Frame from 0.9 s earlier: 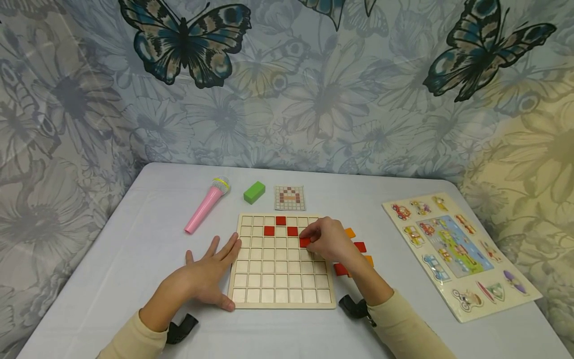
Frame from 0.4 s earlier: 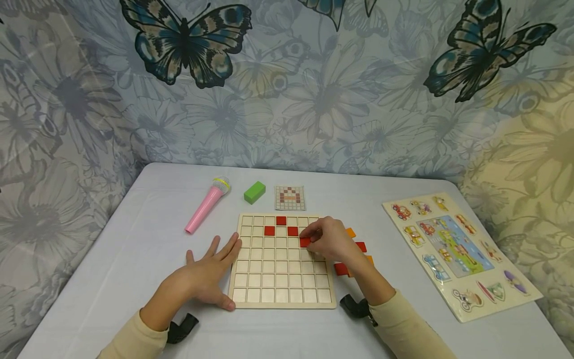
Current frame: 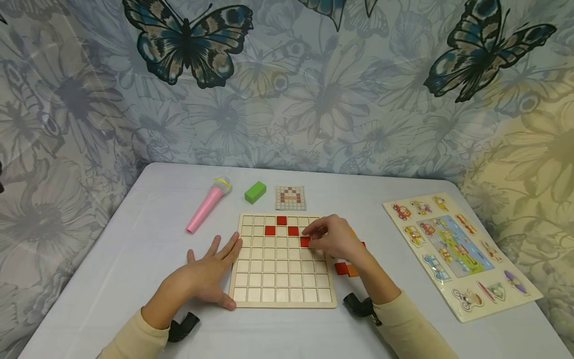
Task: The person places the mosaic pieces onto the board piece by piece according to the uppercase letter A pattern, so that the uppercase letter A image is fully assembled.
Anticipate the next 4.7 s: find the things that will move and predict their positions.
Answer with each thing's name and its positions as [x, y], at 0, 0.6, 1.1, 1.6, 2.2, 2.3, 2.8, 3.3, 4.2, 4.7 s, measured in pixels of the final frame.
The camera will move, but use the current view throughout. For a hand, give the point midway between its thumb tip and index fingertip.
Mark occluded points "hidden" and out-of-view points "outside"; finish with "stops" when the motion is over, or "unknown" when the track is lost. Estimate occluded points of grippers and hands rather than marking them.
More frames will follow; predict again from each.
red square mosaic tile: hidden [335, 252] [335, 252] [336, 253] [337, 250] [337, 249] [327, 242] [312, 240] [285, 236] [271, 236]
right hand: [316, 241] [337, 240] [343, 252] [345, 254] [345, 252] [345, 251] [333, 245] [320, 242] [292, 239] [280, 239]

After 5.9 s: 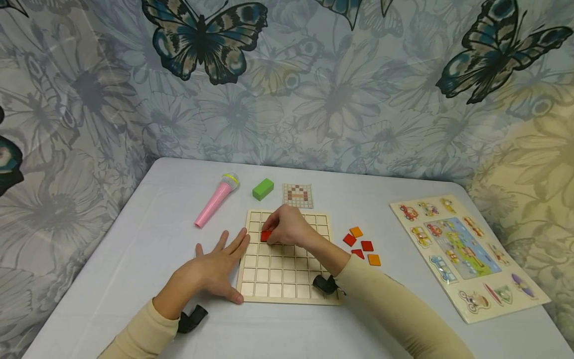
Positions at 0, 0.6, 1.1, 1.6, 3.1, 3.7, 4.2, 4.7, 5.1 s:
right hand: [273, 239] [272, 240] [272, 241] [282, 237] [337, 229] [352, 236] [357, 240] [357, 242] [353, 242]

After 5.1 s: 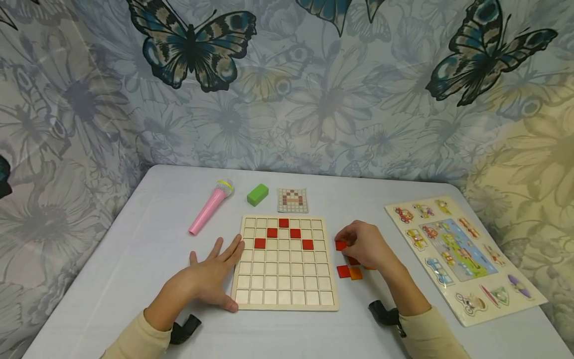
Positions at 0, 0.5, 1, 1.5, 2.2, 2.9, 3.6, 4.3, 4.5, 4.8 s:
red square mosaic tile: [342, 244] [339, 245] [337, 245] [331, 245] [314, 249] [309, 254] stops
right hand: [348, 246] [346, 247] [345, 245] [338, 247] [321, 252] [317, 257] [316, 258] [315, 257] [317, 257] [322, 252]

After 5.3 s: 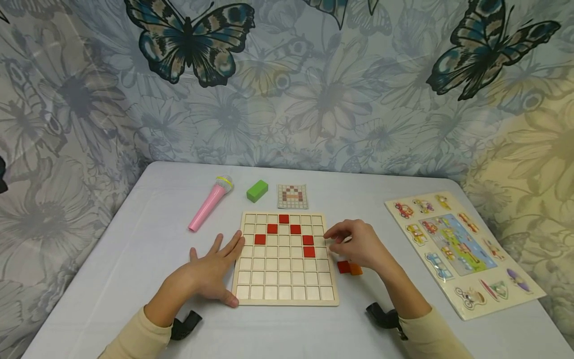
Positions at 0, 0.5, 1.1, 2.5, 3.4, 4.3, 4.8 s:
red square mosaic tile: [363, 244] [363, 244] [363, 244] [361, 243] [352, 245] [317, 247] [300, 246]
right hand: [337, 244] [357, 239] [370, 246] [369, 245] [361, 246] [325, 250] [307, 248]

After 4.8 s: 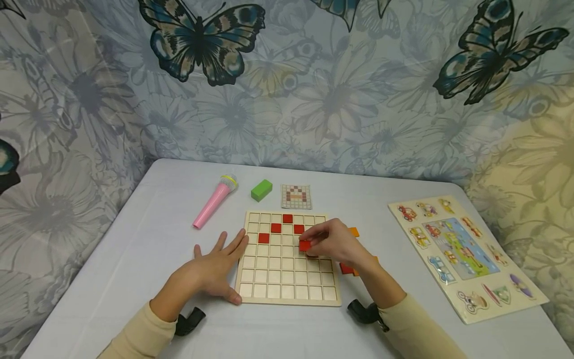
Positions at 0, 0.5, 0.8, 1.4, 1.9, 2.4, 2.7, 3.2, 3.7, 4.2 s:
red square mosaic tile: [305, 245] [293, 245] [283, 244] [269, 245] [264, 248] stops
right hand: [311, 248] [299, 249] [290, 249] [277, 250] [272, 251] stops

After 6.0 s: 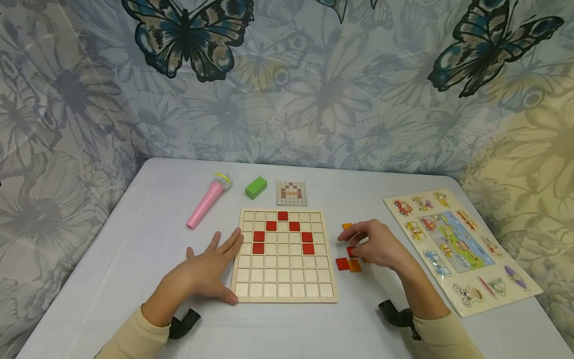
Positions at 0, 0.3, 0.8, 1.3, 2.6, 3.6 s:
red square mosaic tile: [352, 252] [352, 252] [352, 252] [352, 251] [349, 247] [339, 250]

